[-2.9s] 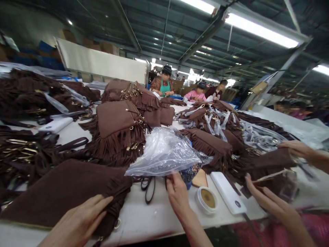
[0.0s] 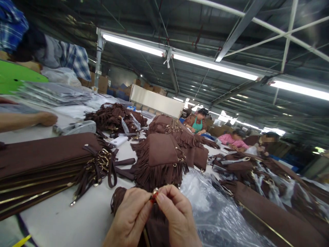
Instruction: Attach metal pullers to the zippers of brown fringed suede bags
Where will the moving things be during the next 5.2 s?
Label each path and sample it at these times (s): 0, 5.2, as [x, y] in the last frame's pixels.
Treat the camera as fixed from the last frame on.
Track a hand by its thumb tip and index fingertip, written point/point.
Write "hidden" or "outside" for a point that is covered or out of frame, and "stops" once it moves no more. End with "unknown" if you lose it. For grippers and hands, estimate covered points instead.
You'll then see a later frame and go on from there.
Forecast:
brown fringed suede bag: [152, 225] [125, 234]
left hand: [151, 205]/[157, 208] outside

